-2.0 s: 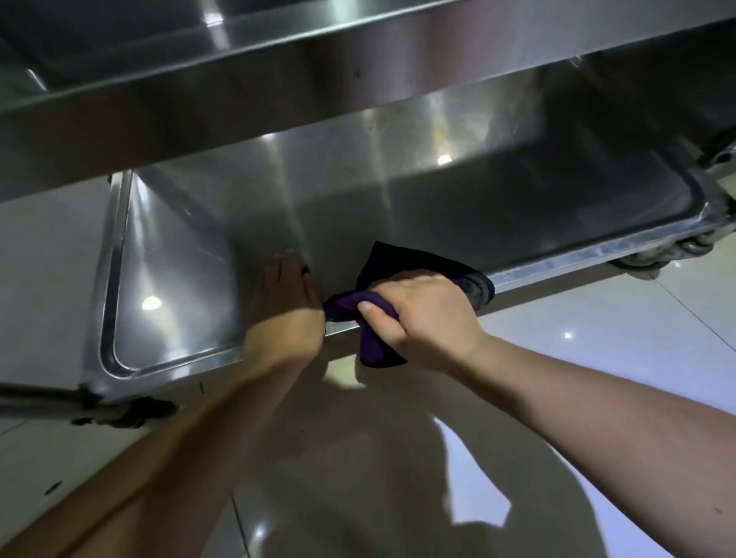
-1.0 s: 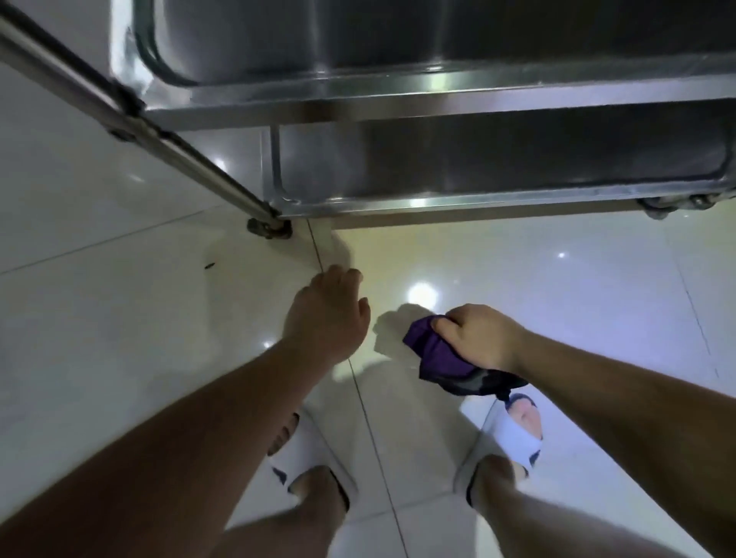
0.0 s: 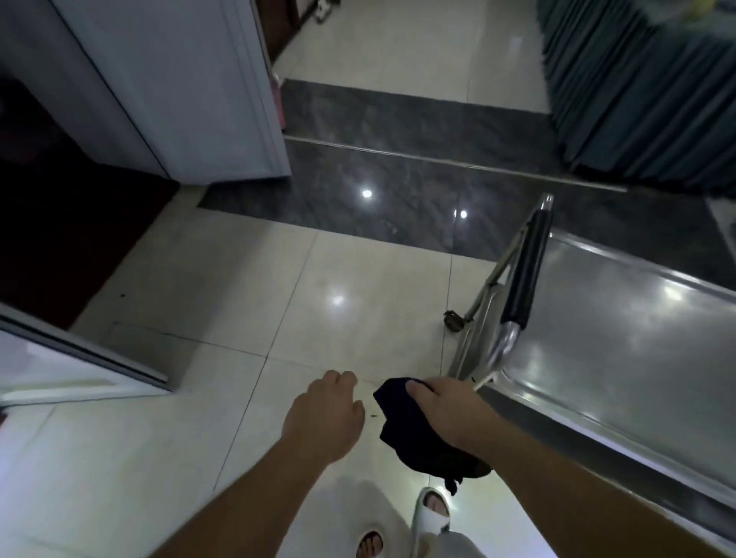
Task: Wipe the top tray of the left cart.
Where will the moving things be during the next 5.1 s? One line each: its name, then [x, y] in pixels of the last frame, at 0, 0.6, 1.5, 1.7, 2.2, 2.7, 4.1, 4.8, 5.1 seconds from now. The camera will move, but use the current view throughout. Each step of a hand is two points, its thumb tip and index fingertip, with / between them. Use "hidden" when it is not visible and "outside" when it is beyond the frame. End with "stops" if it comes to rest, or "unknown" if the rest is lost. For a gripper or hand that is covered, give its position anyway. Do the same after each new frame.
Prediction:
dark purple cleaning cloth: [423, 435] [373, 255] [433, 128] [471, 95] [564, 64] [635, 95] outside outside [694, 312]
left hand: [359, 395]/[354, 376] [297, 241]/[294, 232] [388, 96]/[390, 98] [427, 69]/[429, 72] [529, 52]/[530, 58] [628, 72]/[628, 79] outside outside outside
right hand: [410, 379]/[423, 412] [358, 210]/[370, 240] [447, 100]/[437, 120] [485, 68]/[475, 87] [583, 47]/[569, 62] [665, 87]/[646, 97] outside outside [701, 325]/[691, 322]

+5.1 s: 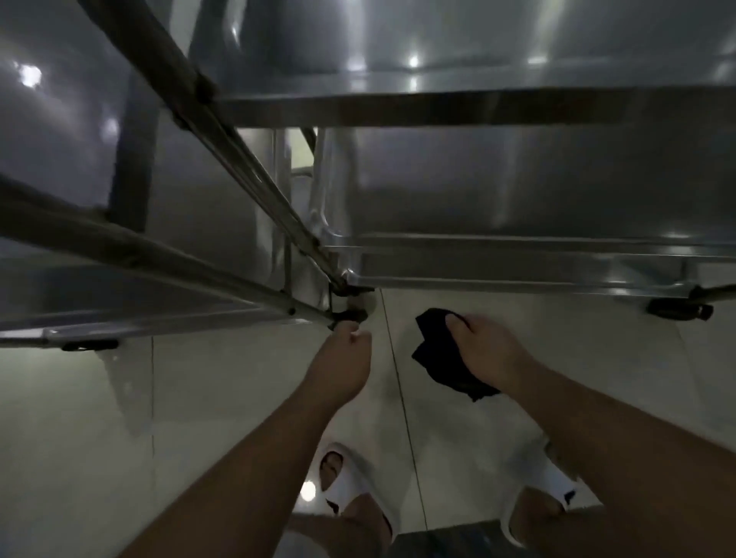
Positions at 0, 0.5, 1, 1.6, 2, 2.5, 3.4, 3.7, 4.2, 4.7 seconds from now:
dark purple cleaning cloth: [449, 354] [423, 271] [394, 270] [450, 213] [443, 207] [379, 260] [387, 255] [398, 258] [510, 261] [497, 212]
left hand: [365, 327]/[358, 321] [348, 280]/[328, 275] [333, 257]/[332, 257] [333, 260]/[332, 260] [333, 259]/[331, 258] [332, 257]/[329, 256] [334, 256]/[331, 256] [351, 285]/[338, 277] [412, 272]/[410, 258] [423, 264]/[417, 252]
right hand: [450, 311]/[444, 335] [427, 253]/[426, 260] [368, 271]/[368, 263] [421, 214]/[428, 196] [413, 205]/[422, 188] [358, 274]/[351, 254] [368, 270]/[359, 252] [378, 271]/[371, 252] [486, 265]/[487, 244] [467, 210]/[473, 192]

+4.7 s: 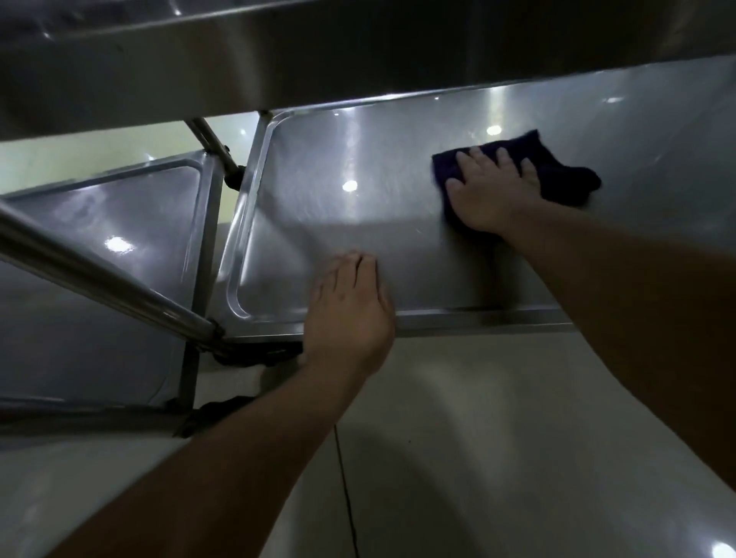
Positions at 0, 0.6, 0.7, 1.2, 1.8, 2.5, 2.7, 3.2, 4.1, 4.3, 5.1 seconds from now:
dark purple cleaning cloth: [512, 178] [525, 251] [512, 263] [685, 245] [557, 280] outside outside [659, 168] [559, 153] [697, 134] [704, 221]
left hand: [377, 283]/[367, 262] [374, 288]/[363, 262] [373, 288]/[363, 264] [378, 287]/[364, 263] [379, 293]/[377, 277] [496, 266]/[482, 242] [495, 270]/[483, 245] [485, 267]/[475, 245] [490, 270]/[475, 247] [497, 268]/[478, 244] [489, 263]/[476, 244]
right hand: [454, 178]/[462, 154] [485, 280]/[464, 240] [465, 293]/[446, 253] [626, 254]/[612, 214] [514, 306]/[489, 264] outside outside [610, 175]/[598, 145] [518, 160]/[506, 135] [645, 126]/[656, 106] [648, 223]/[637, 188]

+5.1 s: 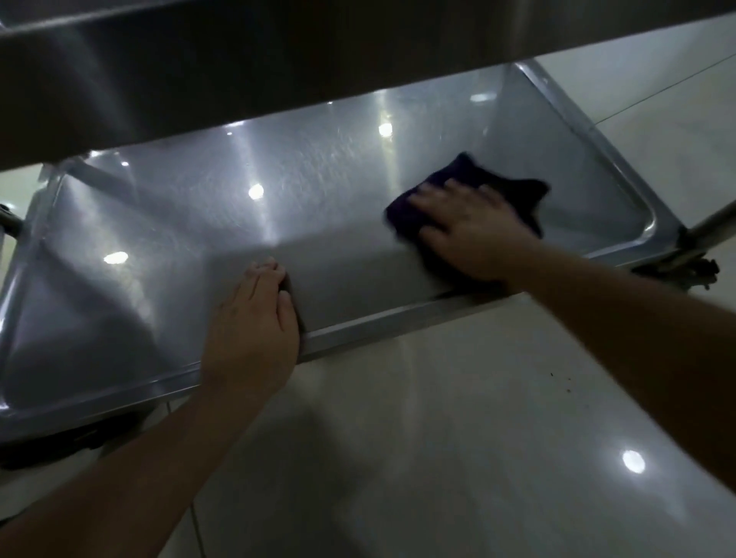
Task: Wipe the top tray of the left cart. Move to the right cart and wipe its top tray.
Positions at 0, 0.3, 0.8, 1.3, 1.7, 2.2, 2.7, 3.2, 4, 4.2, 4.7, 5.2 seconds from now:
dark purple cleaning cloth: [466, 216] [608, 209] [383, 260] [584, 172] [606, 240] [420, 290] [413, 368] outside hidden hidden hidden hidden
left hand: [279, 294]/[278, 272] [281, 291]/[279, 274] [283, 290]/[279, 274] [281, 291]/[278, 270] [283, 290]/[277, 274] [283, 288]/[279, 276] [280, 326]/[276, 299] outside unknown
right hand: [423, 225]/[416, 192] [558, 196]/[572, 171] [337, 289]/[332, 245] [537, 168]/[552, 139] [558, 240]/[575, 214] [379, 315]/[389, 296] [372, 342]/[402, 344] outside unknown

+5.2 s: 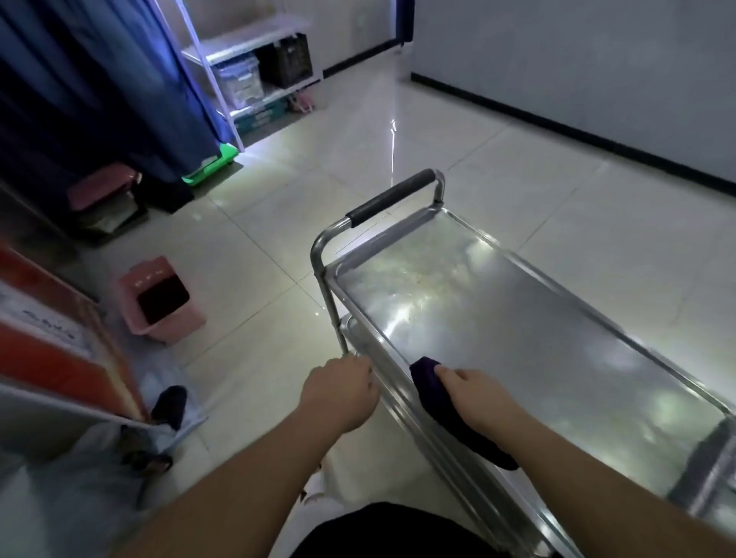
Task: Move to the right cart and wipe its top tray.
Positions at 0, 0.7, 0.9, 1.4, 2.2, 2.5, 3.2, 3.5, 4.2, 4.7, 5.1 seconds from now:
dark purple cleaning cloth: [451, 414] [371, 330] [375, 311] [366, 277] [376, 273] [432, 226] [388, 313] [467, 260] [429, 352] [548, 290] [485, 365]
left hand: [371, 375]/[365, 373] [313, 259]/[314, 262] [322, 234]/[323, 239] [364, 198]/[372, 202] [387, 211]/[401, 211] [388, 213]/[404, 208] [387, 218]/[401, 212] [387, 223]/[401, 215] [386, 226]/[399, 215] stops
right hand: [440, 364]/[447, 400] [376, 294]/[374, 318] [383, 277]/[376, 301] [384, 250]/[372, 273] [341, 262]/[359, 253] [410, 218]/[426, 211] [358, 311]/[377, 302] [445, 252]/[462, 245] [397, 347]/[417, 340] [520, 279]/[540, 273] [453, 353]/[476, 349]

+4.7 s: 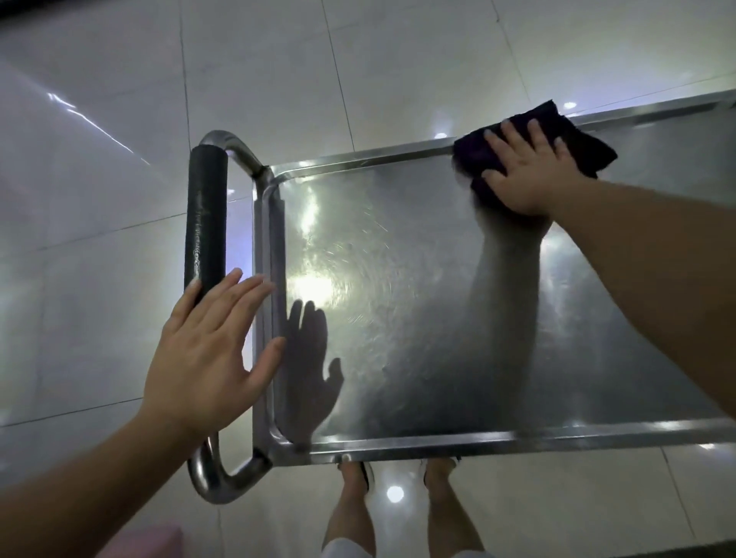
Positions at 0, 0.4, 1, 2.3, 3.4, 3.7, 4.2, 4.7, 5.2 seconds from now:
dark purple cleaning cloth: [531, 152] [605, 340] [592, 169] [472, 363] [569, 286] [497, 244] [407, 243] [526, 182] [360, 228]
left hand: [279, 336]/[267, 285] [280, 336]/[262, 287] [287, 342]/[270, 292] [269, 340]/[270, 293] [259, 327]/[257, 267] [267, 330]/[257, 268] [267, 330]/[256, 271] [276, 336]/[266, 278] [270, 329]/[263, 278]
right hand: [487, 172]/[491, 137] [555, 368]/[552, 320] [541, 179]/[550, 145] [423, 385]/[431, 337] [518, 278]/[545, 247] [443, 231]/[473, 202] [365, 264]/[367, 227] [472, 172]/[502, 148] [322, 255]/[322, 219]

